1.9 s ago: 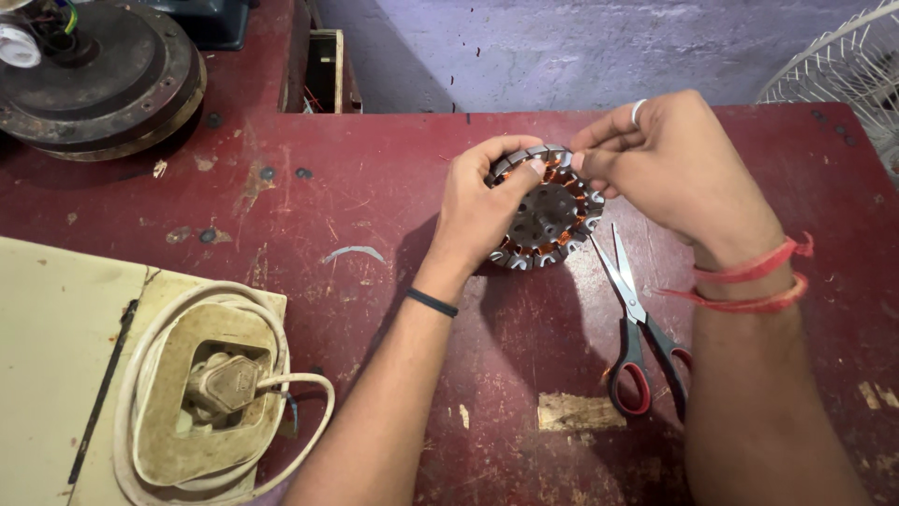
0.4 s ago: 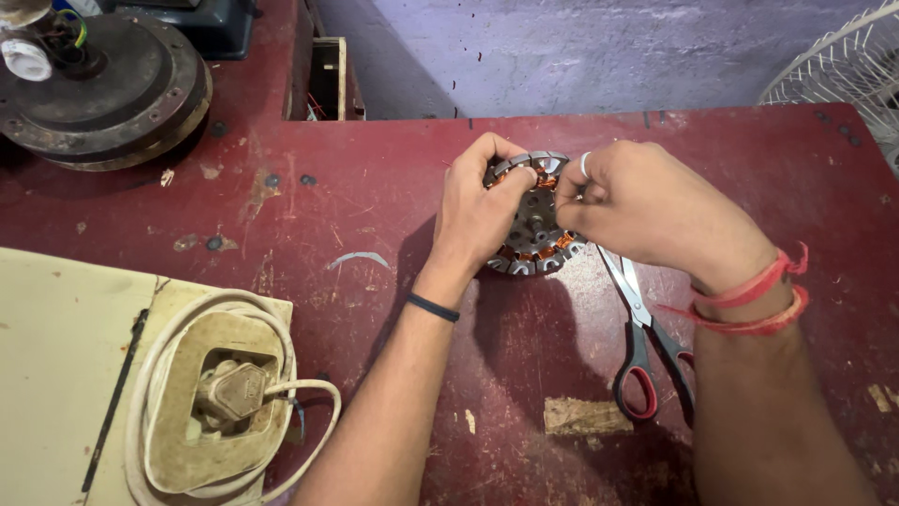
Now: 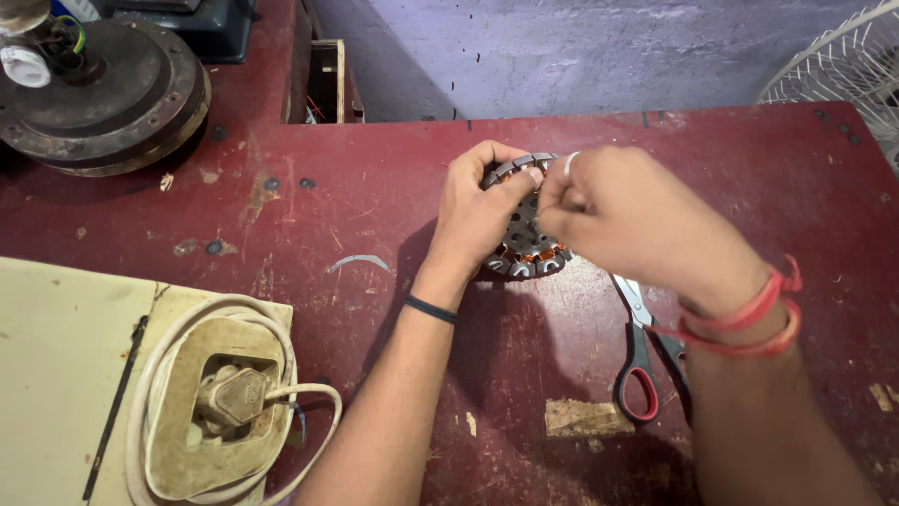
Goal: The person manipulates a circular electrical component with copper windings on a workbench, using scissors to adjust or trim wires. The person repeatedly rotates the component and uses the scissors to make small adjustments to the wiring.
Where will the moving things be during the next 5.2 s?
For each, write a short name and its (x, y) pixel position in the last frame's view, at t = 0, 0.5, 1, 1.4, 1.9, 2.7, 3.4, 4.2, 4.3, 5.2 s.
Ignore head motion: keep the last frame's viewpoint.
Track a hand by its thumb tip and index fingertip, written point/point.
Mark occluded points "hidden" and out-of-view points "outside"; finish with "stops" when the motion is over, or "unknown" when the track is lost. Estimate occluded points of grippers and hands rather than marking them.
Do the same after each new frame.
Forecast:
left hand: (533, 172)/(528, 167) (535, 173)/(528, 166) (532, 172)/(528, 170) (525, 168)/(532, 165) (544, 169)/(541, 122) (544, 175)/(560, 141) (538, 174)/(543, 151) (547, 173)/(546, 160) stops
right hand: (552, 218)/(559, 221) (424, 395)/(444, 385) (533, 209)/(539, 236) (544, 175)/(555, 202) (557, 200)/(565, 208) (578, 129)/(580, 136) (567, 147)/(570, 143) (590, 176)/(587, 167) (595, 183)/(588, 172) (596, 205)/(612, 215)

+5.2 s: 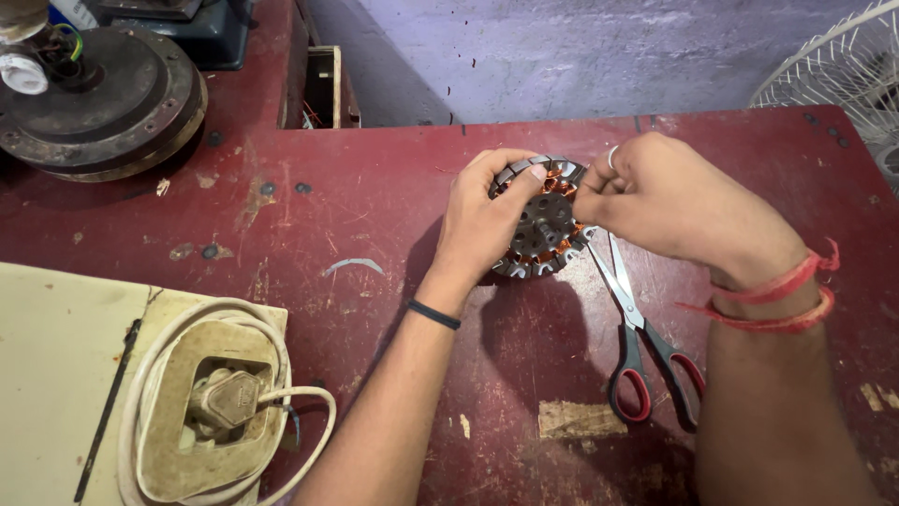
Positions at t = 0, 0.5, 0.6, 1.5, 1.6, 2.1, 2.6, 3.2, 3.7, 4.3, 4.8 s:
left hand: (539, 169)/(536, 164) (542, 176)/(533, 165) (542, 178)/(531, 169) (532, 174)/(534, 138) (530, 175)/(535, 146) (535, 175)/(536, 140) (536, 174)/(537, 148) (523, 177)/(539, 149) (523, 177)/(530, 148) (527, 182)/(545, 154) (526, 186)/(553, 185)
right hand: (583, 204)/(599, 215) (565, 226)/(583, 233) (566, 231)/(579, 237) (542, 213)/(554, 220) (549, 212)/(556, 218) (564, 222)/(551, 222) (539, 231)/(548, 238) (602, 173)/(592, 173) (554, 173)/(552, 139) (583, 161)/(585, 148) (561, 239)/(559, 243)

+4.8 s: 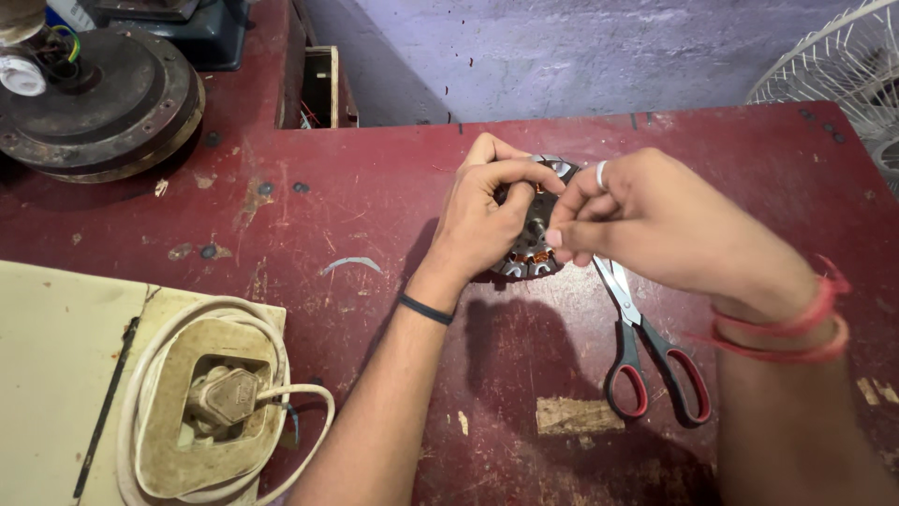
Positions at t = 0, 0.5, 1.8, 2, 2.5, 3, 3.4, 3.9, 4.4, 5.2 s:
left hand: (526, 183)/(553, 182) (530, 176)/(549, 161) (531, 168)/(536, 150) (531, 171)/(533, 158) (521, 174)/(527, 163) (521, 174)/(525, 164) (533, 176)/(525, 161) (523, 180)/(519, 173) (519, 168)/(519, 148) (518, 172)/(506, 141)
right hand: (561, 236)/(559, 240) (587, 128)/(588, 131) (570, 156)/(568, 158) (573, 166)/(576, 167) (588, 194)/(587, 198) (590, 220)/(592, 221) (597, 241)/(574, 245) (496, 372)/(479, 370) (558, 154)/(556, 119) (548, 172)/(552, 136)

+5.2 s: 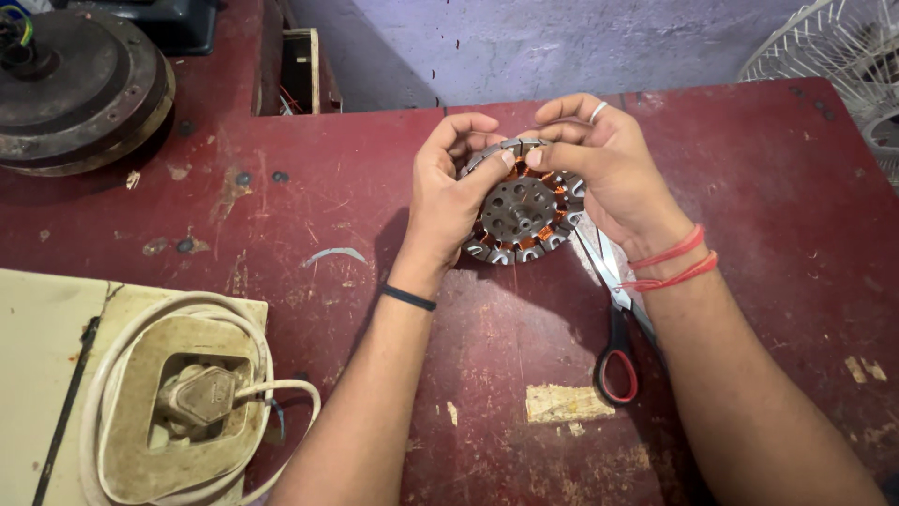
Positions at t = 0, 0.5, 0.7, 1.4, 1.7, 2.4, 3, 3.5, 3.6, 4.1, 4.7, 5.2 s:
round motor stator with copper windings: (521, 201) (525, 199) (523, 200) (522, 201) (518, 203) (503, 203) (515, 200) (524, 202) stops
left hand: (508, 155)/(496, 123) (510, 155)/(494, 125) (513, 154)/(491, 136) (501, 144)/(487, 126) (403, 122)/(451, 112) (456, 137)/(462, 116) (508, 158)/(495, 125) (524, 158)/(512, 130) (522, 157)/(511, 128) (521, 157)/(511, 124) (521, 159)/(533, 133) (514, 168)/(545, 159)
right hand: (539, 155)/(544, 117) (550, 151)/(544, 124) (548, 151)/(548, 127) (547, 152)/(545, 125) (561, 140)/(551, 116) (537, 147)/(526, 133) (528, 161)/(529, 122) (539, 154)/(544, 104) (538, 155)/(544, 101) (546, 155)/(555, 112) (541, 196)/(559, 199) (586, 242)/(571, 244)

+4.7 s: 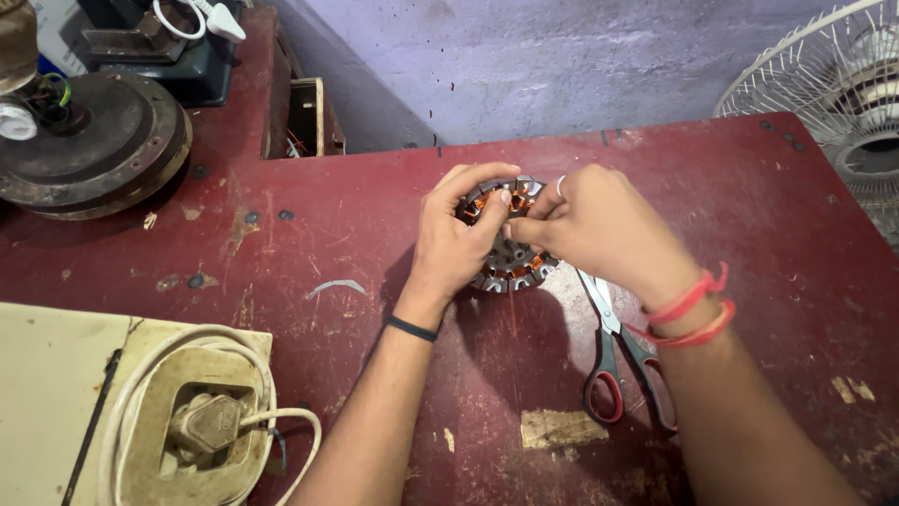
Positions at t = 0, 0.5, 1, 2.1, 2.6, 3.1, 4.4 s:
left hand: (501, 196)/(510, 173) (495, 204)/(522, 196) (502, 192)/(493, 158) (502, 189)/(504, 177) (507, 186)/(505, 187) (502, 190)/(500, 183) (496, 194)/(496, 193)
right hand: (521, 230)/(538, 231) (560, 274)/(547, 275) (527, 152)/(524, 155) (549, 208)/(543, 216) (548, 204)/(546, 202) (554, 220)/(555, 226) (517, 188)/(512, 151)

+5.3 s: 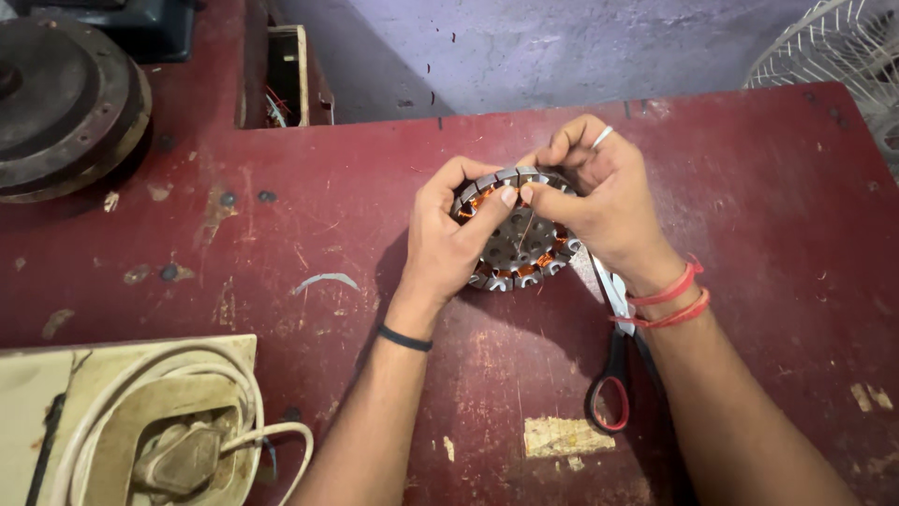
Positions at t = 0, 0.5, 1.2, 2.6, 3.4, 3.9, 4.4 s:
round motor stator with copper windings: (515, 229) (514, 217) (517, 236) (530, 223) (525, 250) (523, 245) (522, 254)
left hand: (511, 192)/(506, 181) (502, 189)/(498, 172) (491, 201)/(456, 185) (577, 427)/(598, 405) (497, 242)/(481, 183) (518, 204)/(515, 175) (514, 209)/(534, 185)
right hand: (530, 188)/(552, 156) (526, 193)/(543, 158) (532, 185)/(548, 159) (539, 174)/(540, 163) (531, 212)/(523, 182) (572, 271)/(568, 258) outside

